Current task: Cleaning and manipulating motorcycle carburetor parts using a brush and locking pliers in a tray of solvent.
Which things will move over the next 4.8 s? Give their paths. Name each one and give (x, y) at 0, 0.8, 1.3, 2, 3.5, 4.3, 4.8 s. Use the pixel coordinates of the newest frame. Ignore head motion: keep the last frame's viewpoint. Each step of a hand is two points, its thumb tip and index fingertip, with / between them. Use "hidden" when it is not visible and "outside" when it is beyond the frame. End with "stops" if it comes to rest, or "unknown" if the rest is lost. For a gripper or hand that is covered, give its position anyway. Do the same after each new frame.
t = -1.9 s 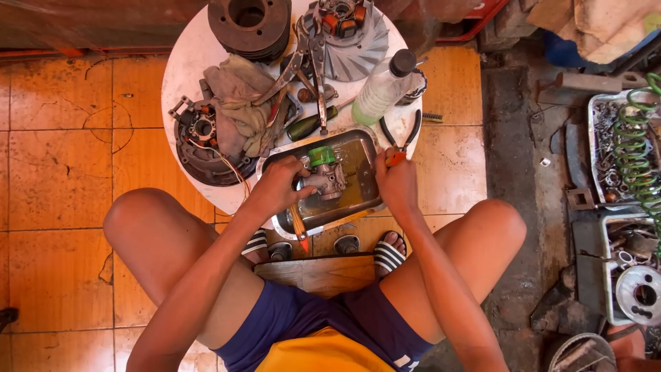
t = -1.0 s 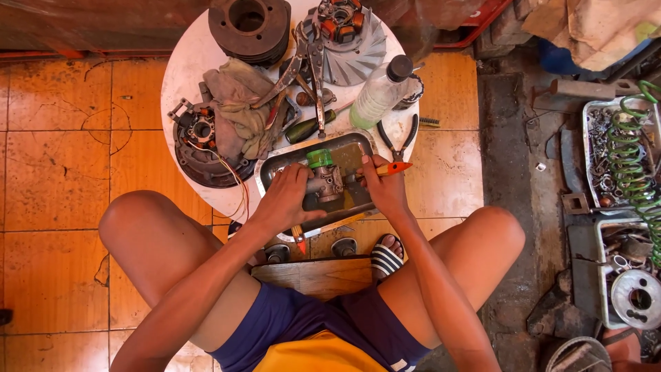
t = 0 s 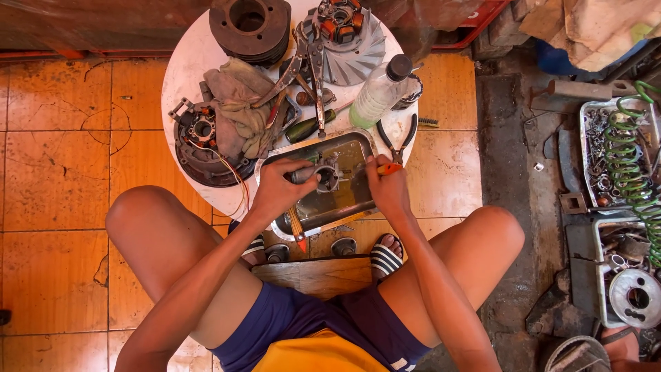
metal carburetor with green cap: (320, 177) (314, 169) (315, 174) (308, 172) (315, 174) stops
left hand: (318, 179)/(313, 163) (304, 165)/(298, 160) (305, 175)/(300, 167) (298, 171)/(295, 165) (304, 176)/(304, 164) (310, 178)/(307, 167) (312, 178)/(309, 167)
right hand: (371, 159)/(372, 176) (376, 155)/(362, 167) (366, 155)/(353, 167) (376, 148)/(366, 160) (374, 157)/(361, 168) (376, 154)/(363, 165) (389, 153)/(372, 166)

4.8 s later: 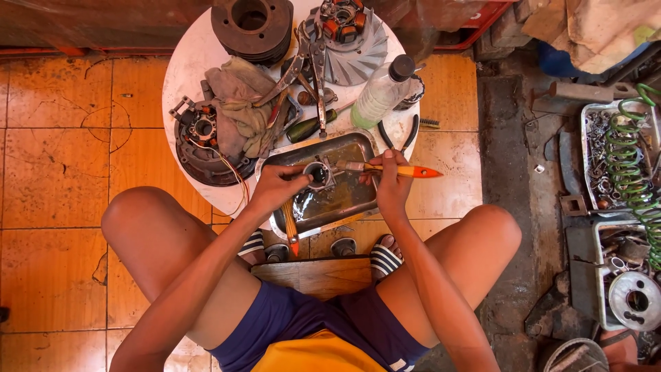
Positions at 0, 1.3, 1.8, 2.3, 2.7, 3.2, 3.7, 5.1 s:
paintbrush with orange red-tipped handle: (391, 169) (393, 169) (391, 168) (381, 180) (381, 190) (381, 191) (374, 202) (391, 173)
left hand: (312, 177)/(310, 167) (319, 164)/(311, 156) (329, 194)/(315, 148) (331, 190)/(327, 158) (331, 193)/(326, 154) (330, 189)/(327, 156) stops
right hand: (390, 153)/(373, 166) (391, 150)/(374, 164) (389, 151)/(373, 163) (374, 161)/(360, 174) (369, 172)/(359, 183) (371, 171)/(363, 185) (357, 178)/(360, 201) (367, 168)/(364, 167)

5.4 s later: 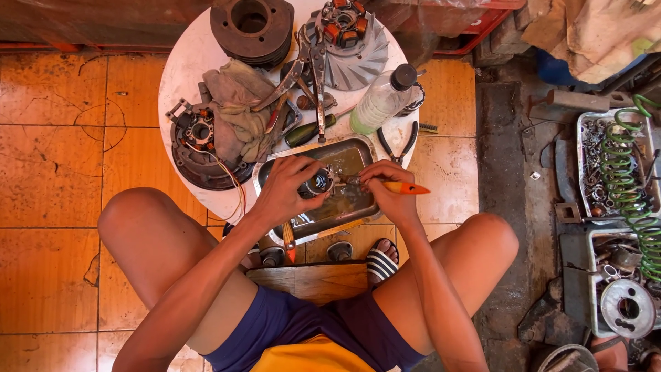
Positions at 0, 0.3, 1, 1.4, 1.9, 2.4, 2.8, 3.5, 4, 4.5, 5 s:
paintbrush with orange red-tipped handle: (386, 185) (393, 179) (383, 179) (376, 177) (369, 179) (382, 186) (381, 184) (380, 198) (355, 190) (352, 189) (392, 164)
left hand: (325, 193)/(324, 167) (325, 195)/(325, 168) (326, 207)/(328, 182) (322, 205)/(324, 180) (318, 198)/(320, 168) (314, 198)/(316, 169) (311, 199)/(315, 171) (316, 199)/(318, 170) (318, 197)/(319, 168) (322, 203)/(320, 172) (316, 198)/(316, 168)
right hand: (367, 178)/(362, 180) (379, 165)/(367, 166) (375, 160)/(361, 176) (362, 161)/(351, 177) (359, 162)/(356, 176) (365, 162)/(351, 177) (368, 161)/(356, 178) (363, 171)/(349, 184) (328, 171)/(323, 189) (325, 175)/(333, 193) (381, 148)/(375, 159)

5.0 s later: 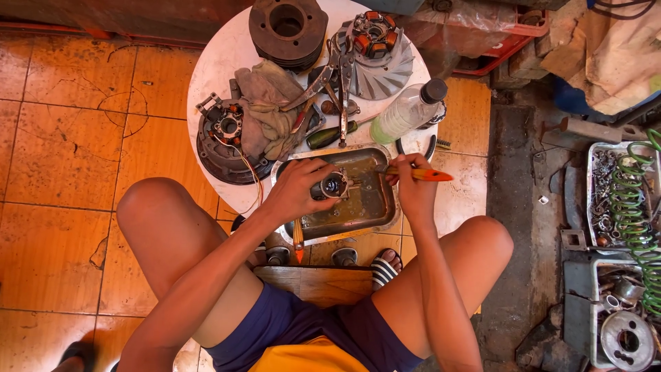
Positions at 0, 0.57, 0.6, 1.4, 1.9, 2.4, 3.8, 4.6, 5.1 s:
metal carburetor with green cap: (330, 186) (329, 186) (328, 186) (328, 187) (331, 187) (332, 184) (321, 168) stops
paintbrush with orange red-tipped handle: (411, 174) (391, 206) (384, 206) (374, 196) (405, 176) (387, 188) (368, 210) (370, 204) (374, 187)
left hand: (334, 200)/(336, 172) (335, 202)/(337, 171) (335, 202)/(337, 171) (338, 200)/(342, 172) (337, 203)/(339, 172) (337, 197)/(341, 168) (320, 161)/(308, 141) stops
right hand: (403, 157)/(395, 167) (367, 181)/(363, 188) (360, 186)/(357, 192) (346, 180)/(344, 182) (385, 161)/(389, 170) (374, 169)/(363, 187) (356, 189)/(344, 190) (357, 184)/(343, 192) (373, 168)/(352, 184)

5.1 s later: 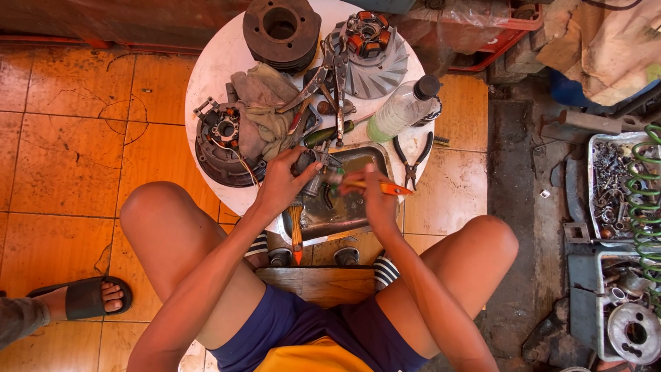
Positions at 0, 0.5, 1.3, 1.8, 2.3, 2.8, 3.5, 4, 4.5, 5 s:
metal carburetor with green cap: (317, 169) (316, 170) (319, 173) (319, 171) (318, 173) (320, 174) (328, 180) (327, 179) (328, 184) (331, 188)
paintbrush with orange red-tipped handle: (372, 185) (368, 192) (377, 189) (382, 184) (379, 186) (388, 184) (382, 188) (383, 188) (385, 182) (387, 181)
left hand: (316, 162)/(304, 146) (316, 163)/(303, 146) (317, 163)/(303, 147) (316, 163)/(303, 145) (321, 164)/(305, 148) (320, 166)/(306, 150) (326, 189)/(325, 158) (325, 192)/(325, 161) (326, 198)/(330, 167) (326, 202)/(335, 171)
right hand: (370, 167)/(350, 183) (357, 176)/(343, 189) (369, 171)/(354, 181) (380, 165)/(369, 185) (379, 167)/(361, 183) (385, 165)/(370, 183) (376, 169)/(360, 188) (381, 169)/(364, 187) (383, 164)/(371, 183) (383, 162)/(366, 180)

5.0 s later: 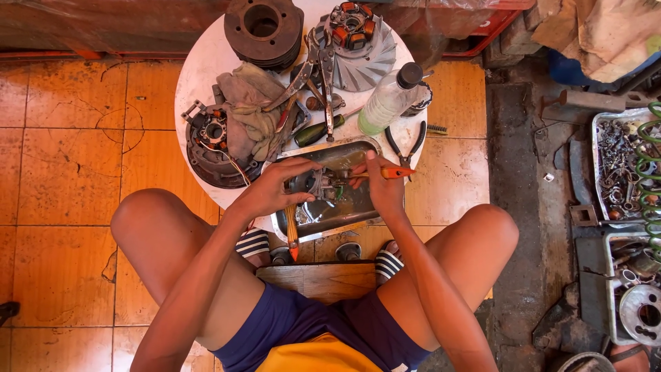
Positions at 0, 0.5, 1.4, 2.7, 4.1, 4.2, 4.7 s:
paintbrush with orange red-tipped handle: (377, 174) (377, 175) (375, 172) (375, 172) (384, 185) (371, 195) (356, 192)
left hand: (315, 199)/(322, 166) (318, 201)/(328, 168) (318, 202)/(327, 171) (304, 183)/(309, 152) stops
right hand: (372, 154)/(357, 174) (367, 155)/(353, 176) (370, 154)/(358, 173) (376, 153)/(358, 172) (374, 163)/(358, 180) (363, 176)/(348, 192) (335, 180)/(338, 198)

